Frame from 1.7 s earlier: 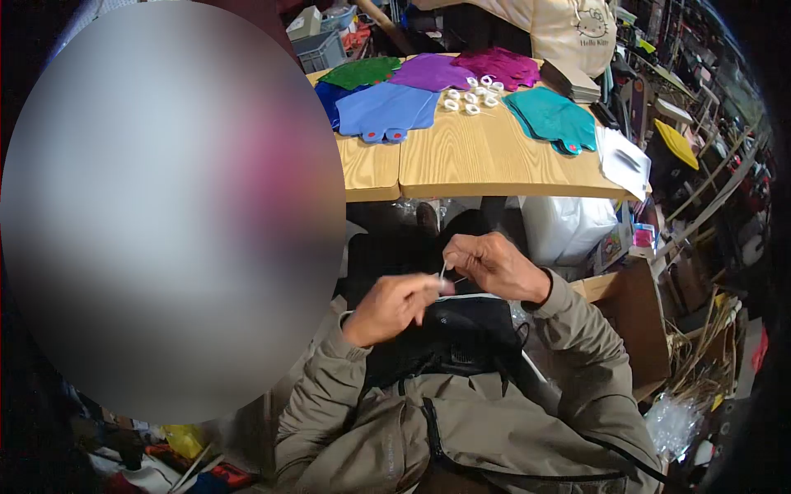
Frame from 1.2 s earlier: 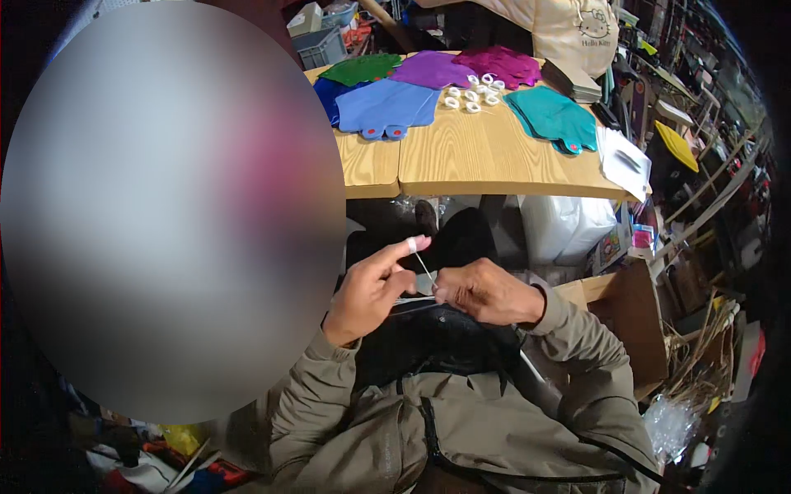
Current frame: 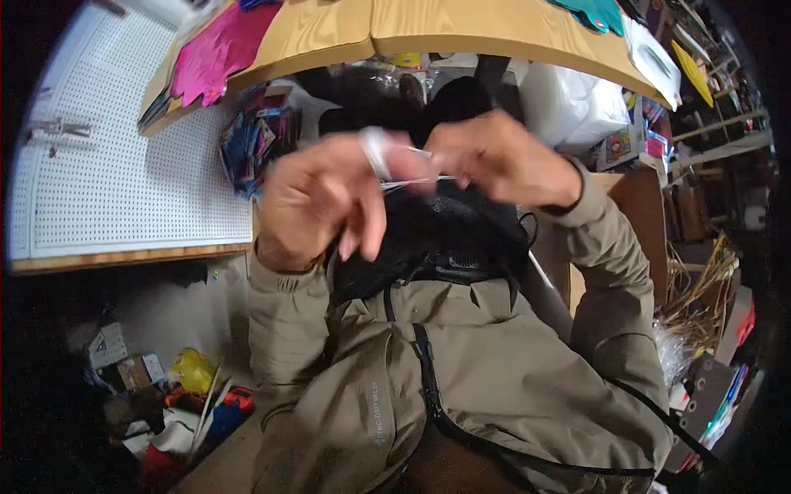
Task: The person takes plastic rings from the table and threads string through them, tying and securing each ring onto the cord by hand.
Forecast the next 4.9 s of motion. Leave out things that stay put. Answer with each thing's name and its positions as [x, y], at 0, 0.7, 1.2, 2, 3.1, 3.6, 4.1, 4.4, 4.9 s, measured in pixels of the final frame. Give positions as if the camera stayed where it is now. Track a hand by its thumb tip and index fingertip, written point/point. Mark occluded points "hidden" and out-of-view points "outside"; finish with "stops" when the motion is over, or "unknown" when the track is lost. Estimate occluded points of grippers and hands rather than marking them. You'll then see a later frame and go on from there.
white string: [377, 153] [386, 101] [423, 162] [430, 130] [411, 113] [400, 129] [420, 144] [422, 150] [433, 116]
left hand: [346, 178]/[395, 192] [370, 130]/[410, 121] [415, 171]/[420, 169] [424, 160]/[427, 136] [418, 138]/[427, 117] [402, 137]/[417, 146] [411, 142]/[427, 159] [416, 148]/[427, 164] [413, 119]/[420, 117]
right hand: [444, 158]/[445, 161] [460, 181]/[453, 178] [468, 143]/[463, 147] [485, 166]/[469, 163] [471, 157]/[467, 161] [464, 174]/[461, 178] [450, 130]/[428, 121] [442, 154]/[440, 155] [447, 113]/[443, 115]

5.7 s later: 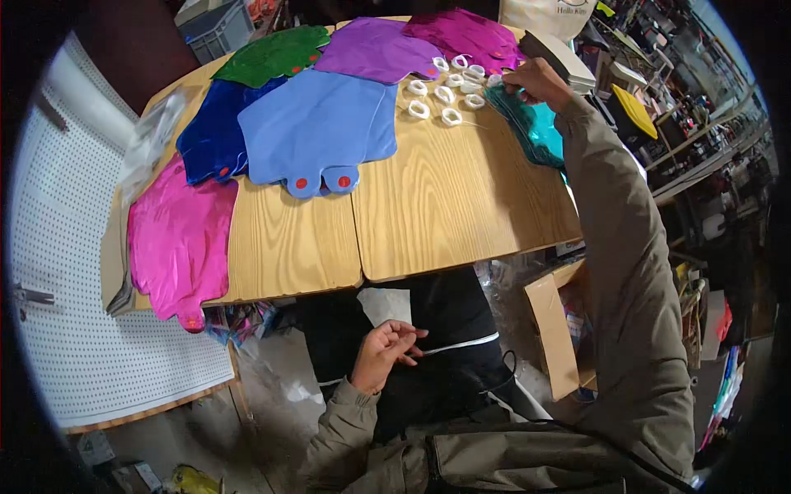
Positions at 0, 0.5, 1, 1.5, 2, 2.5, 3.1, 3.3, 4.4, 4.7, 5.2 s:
white string: hidden hidden hidden hidden hidden hidden [427, 348] [429, 350] [432, 340] [437, 342] [422, 326]
bundle of white strings: [445, 347] [445, 347] [409, 359] [388, 362] [398, 347] [412, 328] [422, 332] [423, 334] [429, 325] [423, 326] [396, 323]
left hand: [411, 335]/[415, 331] [398, 341]/[401, 340] [356, 390]/[349, 378] [326, 388]/[321, 383] [383, 374]/[373, 354] [417, 355]/[410, 341] [424, 354]/[420, 345] [424, 357]/[418, 351] [410, 362]/[411, 351] [397, 360]/[385, 339] [313, 367]/[306, 364]
right hand: [501, 76]/[508, 88] [546, 59]/[534, 65] [473, 360]/[468, 348] [455, 375]/[449, 361] [428, 359]/[425, 349] [431, 343]/[427, 337] [435, 346]/[431, 347] [435, 347]/[432, 346] [453, 349]/[448, 349] [480, 347]/[466, 333] [487, 329]/[475, 317]

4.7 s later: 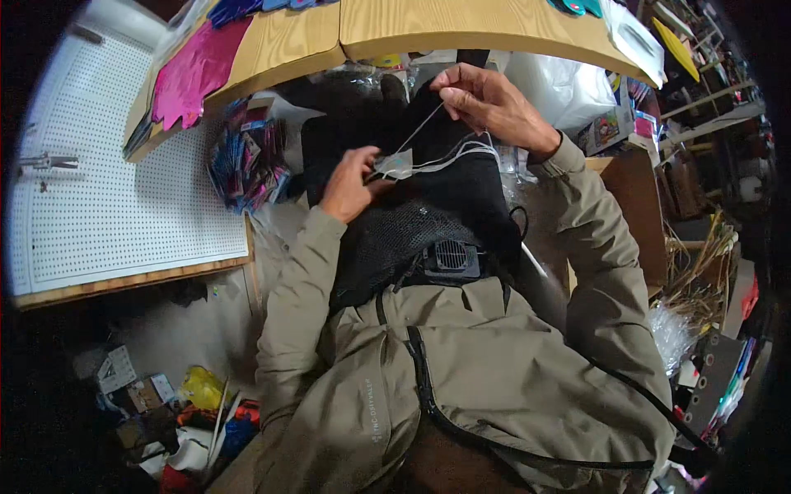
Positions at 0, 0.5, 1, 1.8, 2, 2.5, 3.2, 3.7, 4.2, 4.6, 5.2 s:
white string: [418, 130] [412, 134] [394, 151] [374, 151] [403, 141] [441, 157] [457, 131] [467, 150] [452, 148] [445, 129] [339, 89]
bundle of white strings: [426, 167] [402, 172] [382, 179] [375, 181] [392, 177] stops
left hand: [384, 172]/[375, 152] [307, 203]/[304, 205] [251, 211]/[282, 215] [252, 229]/[257, 246] [270, 238]/[267, 240] [459, 127]/[457, 125] [388, 121]/[411, 115] [403, 145]/[421, 144] [406, 133]/[409, 150] [384, 103]/[395, 117] [341, 96]/[359, 86]
right hand: [446, 92]/[436, 90] [462, 95]/[452, 88] [450, 114]/[444, 109] [471, 92]/[464, 89] [483, 86]/[475, 84] [453, 110]/[445, 103] [553, 118]/[535, 95] [544, 124]/[522, 97] [581, 116]/[563, 95] [569, 101]/[543, 82] [359, 108]/[339, 142]

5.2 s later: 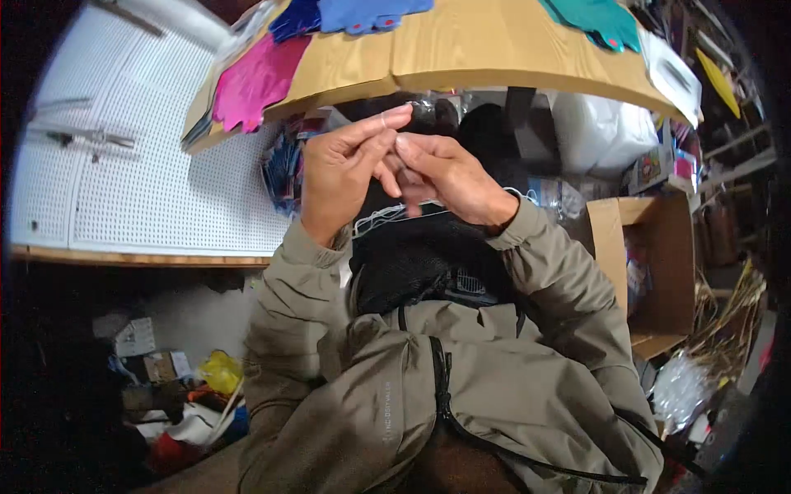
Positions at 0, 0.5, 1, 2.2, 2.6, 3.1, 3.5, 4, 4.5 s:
white string: [386, 123] [383, 173] [401, 199] [378, 165] [367, 150] [408, 220] [388, 221] [343, 131] [392, 218]
left hand: [387, 130]/[404, 121] [368, 187]/[373, 180] [399, 213]/[408, 216] [380, 200]/[407, 182] [361, 190]/[395, 174] [388, 202]/[405, 192] [357, 241]/[411, 245] [333, 150]/[360, 143] [375, 227]/[405, 219]
right hand: [402, 143]/[383, 170] [398, 172]/[397, 179] [411, 185]/[410, 192] [448, 198]/[429, 199] [441, 223]/[421, 227] [429, 189]/[438, 204] [428, 191]/[432, 200] [421, 207]/[419, 214] [435, 175]/[421, 184]

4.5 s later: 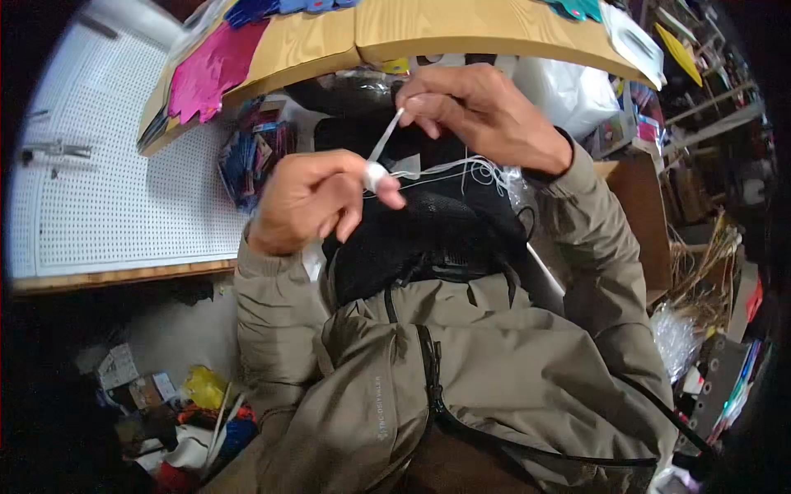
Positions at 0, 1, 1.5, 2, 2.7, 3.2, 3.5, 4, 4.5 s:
white string: [374, 177] [347, 142] [373, 130] [304, 106] [368, 96] [397, 161] [400, 168] [388, 132] [416, 144]
left hand: [357, 188]/[388, 178] [395, 153]/[413, 132] [375, 127]/[371, 105] [324, 127]/[358, 87] [365, 107]/[379, 80] [386, 186]/[417, 157] [393, 194]/[423, 169] [366, 144]/[396, 125] [412, 147]/[419, 154]
right hand: [418, 126]/[403, 137] [439, 137]/[434, 144] [461, 127]/[443, 128] [448, 141]/[436, 143] [454, 156]/[446, 161] [459, 143]/[438, 146] [462, 150]/[431, 158] [432, 139]/[428, 146] [420, 146]/[413, 132]

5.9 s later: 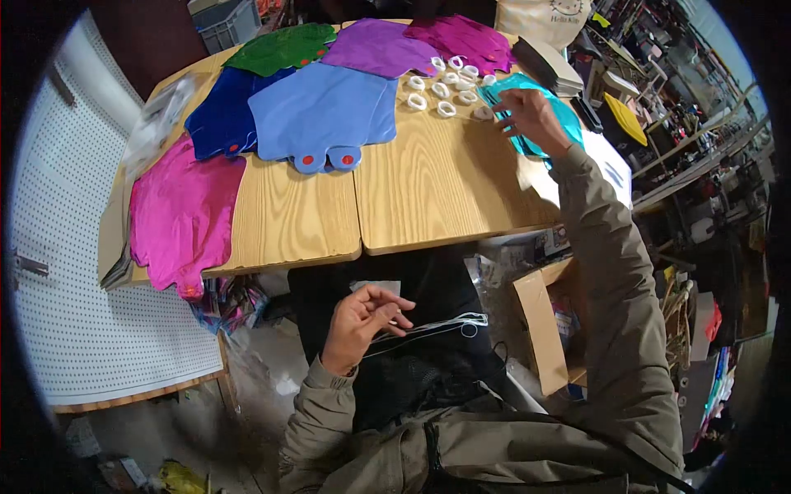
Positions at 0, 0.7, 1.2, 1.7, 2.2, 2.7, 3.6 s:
white string: hidden hidden hidden [409, 363] [449, 411] [457, 391] [432, 394]
bundle of white strings: [430, 326] [430, 326] [374, 361] [363, 356] [446, 415] stops
left hand: [394, 306]/[399, 302] [358, 369]/[351, 349] [326, 376]/[313, 364] [299, 366]/[298, 371] [349, 372]/[348, 353] [417, 408]/[424, 408] [430, 393]/[422, 363]
right hand: [502, 98]/[497, 103] [448, 334]/[441, 325] [430, 344]/[430, 339] [430, 361]/[429, 354] [466, 408]/[463, 396] [486, 388]/[465, 372] [434, 405]/[427, 404]

